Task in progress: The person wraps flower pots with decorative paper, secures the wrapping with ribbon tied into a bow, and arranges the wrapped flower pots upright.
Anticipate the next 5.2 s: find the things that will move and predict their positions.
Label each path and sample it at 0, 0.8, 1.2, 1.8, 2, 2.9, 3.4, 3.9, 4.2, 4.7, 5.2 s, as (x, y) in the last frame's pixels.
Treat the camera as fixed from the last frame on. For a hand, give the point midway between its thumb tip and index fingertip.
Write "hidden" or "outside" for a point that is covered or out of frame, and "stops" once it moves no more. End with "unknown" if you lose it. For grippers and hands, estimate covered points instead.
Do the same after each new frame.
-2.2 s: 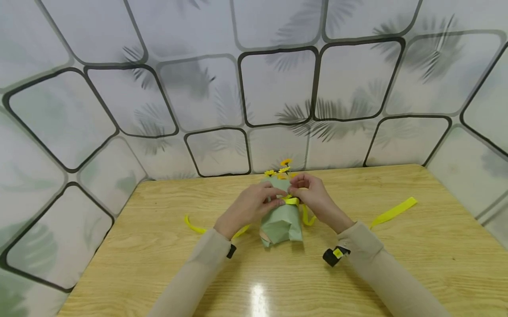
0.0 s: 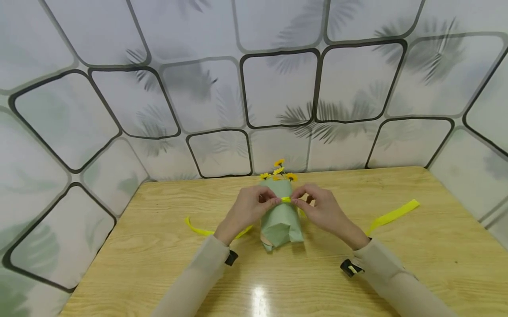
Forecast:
left hand: (279, 202) (273, 205) (272, 206) (266, 211) (265, 212) (263, 217) stops
right hand: (292, 201) (295, 213) (301, 218) (306, 219) (309, 220) (317, 208) (317, 202) (319, 199) (318, 201) (313, 209) (332, 205)

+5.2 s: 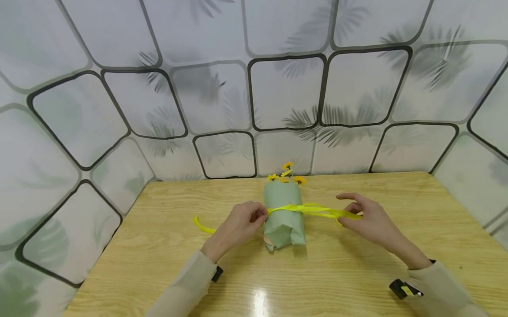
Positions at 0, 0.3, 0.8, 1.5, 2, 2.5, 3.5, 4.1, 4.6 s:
right hand: (336, 207) (348, 208) (364, 211) (386, 197) (390, 193) unknown

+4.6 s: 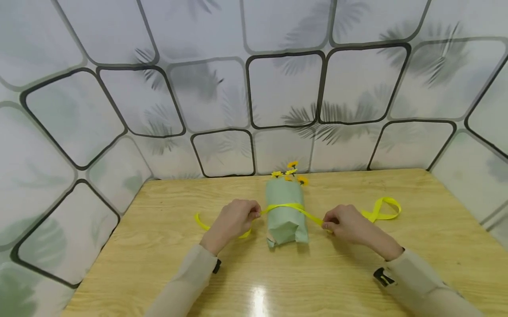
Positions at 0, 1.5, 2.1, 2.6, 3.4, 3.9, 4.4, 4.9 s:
yellow ribbon: (292, 205) (295, 205) (295, 205) (294, 204) (294, 204) (294, 204) (293, 203) (279, 203)
left hand: (259, 215) (264, 197) (269, 200) (264, 195) (266, 200) (263, 198) stops
right hand: (321, 228) (368, 207) (375, 218) (383, 188) (372, 217) (362, 192) (326, 168) (274, 181)

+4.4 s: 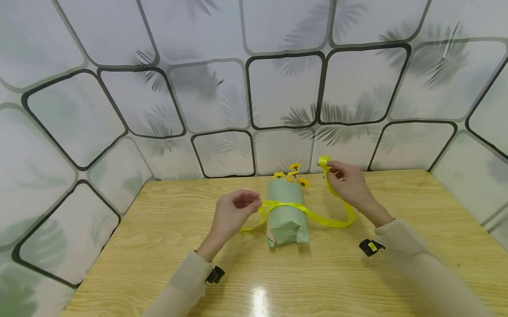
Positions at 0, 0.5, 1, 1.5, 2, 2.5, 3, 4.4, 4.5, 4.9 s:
yellow ribbon: (293, 204) (278, 204) (271, 204) (265, 205) (267, 205) (269, 202) (272, 200) (269, 206) stops
left hand: (261, 200) (261, 201) (262, 203) (260, 194) (263, 191) (268, 195) (244, 184) (267, 199) stops
right hand: (325, 169) (273, 182) (269, 188) (267, 203) (269, 202) (272, 199) (274, 198) (272, 200) stops

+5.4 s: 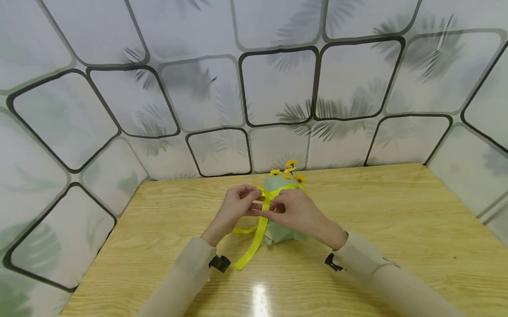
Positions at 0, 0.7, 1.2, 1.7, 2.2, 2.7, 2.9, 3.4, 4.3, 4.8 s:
yellow ribbon: (268, 197) (269, 196) (271, 199) (273, 201) (275, 202) stops
left hand: (261, 192) (262, 193) (259, 194) (258, 195) (258, 194) (257, 194) (257, 194) (266, 202) (267, 205) (271, 208)
right hand: (267, 215) (269, 212) (284, 203) (296, 202) (309, 200) (317, 201) (317, 203) (318, 210) (332, 216) (342, 215)

